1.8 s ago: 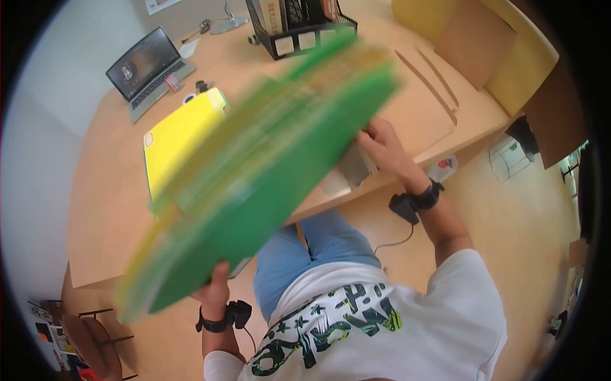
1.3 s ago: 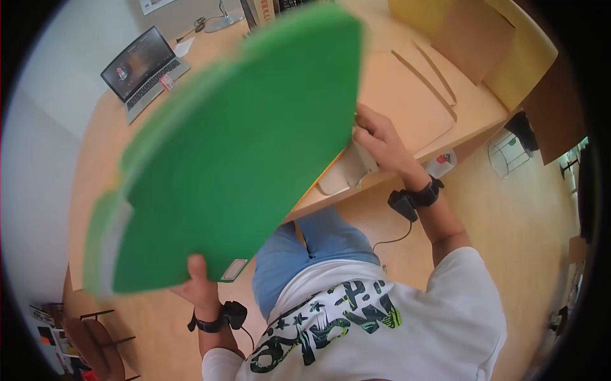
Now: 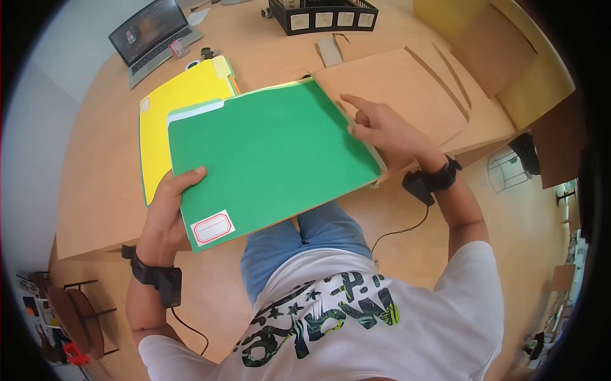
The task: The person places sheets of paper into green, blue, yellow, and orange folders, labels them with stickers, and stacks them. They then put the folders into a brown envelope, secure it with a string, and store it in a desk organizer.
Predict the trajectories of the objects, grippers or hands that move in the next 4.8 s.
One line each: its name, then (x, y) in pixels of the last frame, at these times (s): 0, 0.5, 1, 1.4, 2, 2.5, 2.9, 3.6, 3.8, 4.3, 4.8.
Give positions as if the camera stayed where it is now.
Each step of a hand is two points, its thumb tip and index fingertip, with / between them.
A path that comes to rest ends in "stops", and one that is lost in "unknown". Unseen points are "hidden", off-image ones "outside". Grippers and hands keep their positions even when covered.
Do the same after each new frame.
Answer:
stack of folders with green cover: (272, 160) (263, 163) (290, 172) (314, 168) (337, 116) (353, 80) (363, 57) hidden hidden hidden hidden
brown string-tie envelope: (393, 100) (391, 95) (384, 109) (380, 112) (380, 118) (372, 83) (383, 62) (364, 103) (352, 125) (353, 137) (341, 137)
left hand: (200, 170)/(209, 156) (210, 172)/(221, 154) (270, 179)/(281, 166) (308, 172)/(323, 172) (355, 152)/(361, 147) (352, 95)/(363, 88) (286, 11)/(304, 11) (308, 83)/(299, 95) (325, 104)/(313, 115) (346, 70)/(336, 82) (278, 186)/(294, 167)
right hand: (357, 130)/(344, 95) (328, 97)/(313, 83) (325, 109)/(304, 93) (321, 126)/(298, 105) (324, 134)/(304, 112) (426, 127)/(432, 96) (440, 89)/(442, 69) (415, 116)/(404, 101) (397, 142)/(382, 123) (333, 117)/(322, 112) (329, 122)/(330, 119)

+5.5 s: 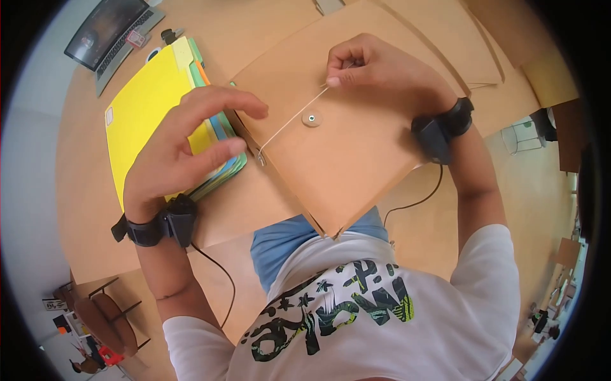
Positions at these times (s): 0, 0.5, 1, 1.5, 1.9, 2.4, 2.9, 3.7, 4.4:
brown string-tie envelope: (339, 114) (336, 118) (336, 115) (342, 115) (336, 115) (335, 110) (323, 118) stops
left hand: (245, 144)/(259, 111) (269, 158)/(278, 140) (231, 87)/(224, 100) (302, 128)/(305, 116) (299, 124)/(298, 102) (300, 126)/(299, 105) (267, 113)/(285, 84) (255, 104)/(265, 71) (268, 100)/(279, 80)
right hand: (331, 84)/(341, 86) (327, 81)/(337, 81) (333, 70)/(341, 72) (335, 68)/(340, 68) (340, 73)/(351, 69) (365, 120)/(369, 115) (306, 148)/(309, 145) (292, 90)/(296, 83) (308, 136)/(309, 131)

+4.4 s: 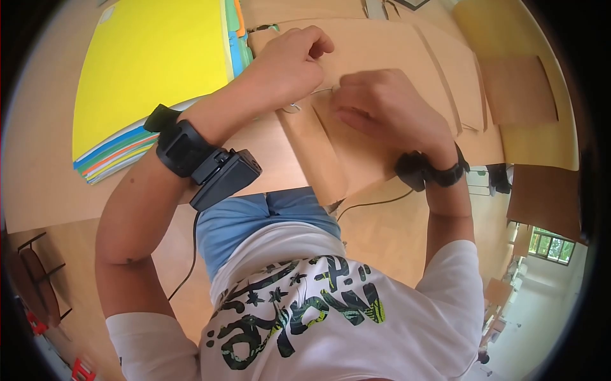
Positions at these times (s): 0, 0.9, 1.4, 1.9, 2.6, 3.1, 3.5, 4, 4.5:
brown string-tie envelope: (358, 100) (361, 102) (357, 94) (404, 106) (546, 88) (513, 62) hidden hidden outside
left hand: (310, 63)/(325, 51) (312, 62)/(323, 48) (310, 61)/(320, 48) (333, 50)/(346, 36) outside (335, 23)/(348, 2) (362, 160)/(383, 136) (355, 147)/(375, 127) (357, 145)/(375, 123)
right hand: (346, 112)/(347, 107) (338, 79)/(338, 72) (379, 173)/(365, 134) (381, 181)/(402, 132) (556, 141)/(541, 137) (519, 106)/(516, 99) unknown

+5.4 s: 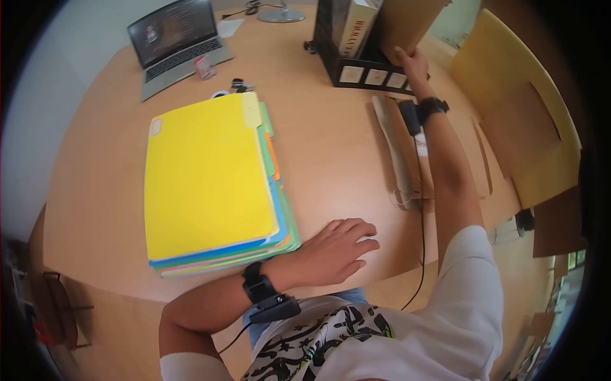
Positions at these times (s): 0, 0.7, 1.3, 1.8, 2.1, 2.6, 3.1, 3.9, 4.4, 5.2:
brown string-tie envelope: (406, 27) (420, 87) (420, 87) (420, 87) (420, 87) (420, 87) (420, 87) hidden hidden hidden
stack of folders with yellow cover: (210, 179) (210, 182) (210, 179) (211, 177) (266, 163) (335, 130) (340, 130) (383, 183) (338, 214) (329, 159)
brown envelope with two labels: (420, 152) (420, 152) (420, 152) (420, 152) (420, 152) (420, 152) (420, 152) (420, 152) (420, 152) (458, 170)
left hand: (362, 264)/(375, 247) (146, 157)/(145, 154) (161, 188)/(155, 199) (154, 181)/(159, 180) (189, 178)/(170, 138) (289, 175)/(267, 143) (287, 173)/(275, 149) (162, 247)/(175, 199) (220, 234)/(231, 201) (251, 166)/(257, 150)
right hand: (397, 47)/(406, 50) (278, 183)/(274, 177) (272, 195)/(271, 177) (275, 198)/(277, 181) (357, 143)/(343, 108) (401, 153)/(402, 117) (406, 164)/(403, 127) (462, 244)/(468, 217) (454, 194)/(430, 175) (419, 157)/(414, 146)

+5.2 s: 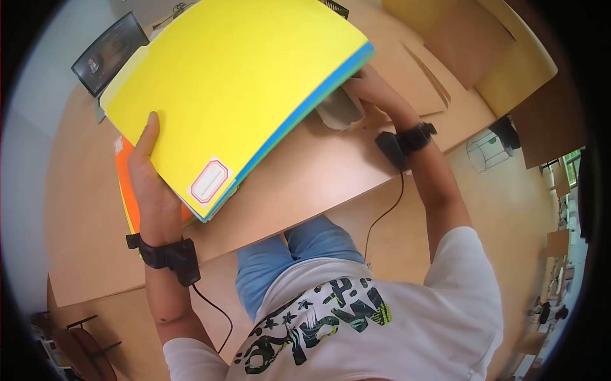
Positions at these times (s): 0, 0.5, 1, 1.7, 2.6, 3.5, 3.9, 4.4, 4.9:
stack of folders with yellow cover: (229, 95) (222, 177) (234, 222) (235, 230) (222, 255) (239, 250) (264, 237) (287, 215) (298, 192)
brown envelope with two labels: (396, 81) (384, 110) (371, 120) (371, 124) (373, 123) (366, 137) (368, 143) (361, 148) (363, 149)
left hand: (153, 116)/(164, 107) (136, 224)/(148, 206) (162, 254)/(172, 234) (165, 257)/(179, 241) (163, 257)/(180, 239) (179, 266)/(189, 244) (223, 237)/(235, 222) (244, 221)/(259, 209) (280, 187)/(287, 194)
right hand: (336, 74)/(331, 66) (350, 137)/(335, 109) (342, 168)/(322, 134) (298, 127)/(288, 100) (304, 141)/(273, 112) (334, 200)/(301, 166) (331, 196)/(297, 161) (343, 204)/(307, 165) (327, 205)/(299, 172)

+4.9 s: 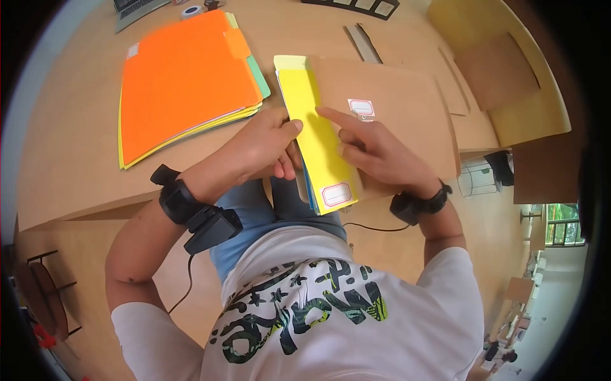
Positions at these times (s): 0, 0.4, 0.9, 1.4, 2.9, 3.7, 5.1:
stack of folders with yellow cover: (315, 133) (315, 132) (339, 48) hidden hidden hidden hidden
brown envelope with two labels: (382, 119) (394, 129) (418, 93) outside (454, 20) (435, 25) outside
left hand: (300, 122)/(302, 134) (304, 131)/(296, 133) (344, 57)/(334, 54) unknown
right hand: (345, 153)/(324, 112) (449, 96)/(453, 107) (468, 118)/(457, 110) (414, 71)/(387, 53) unknown

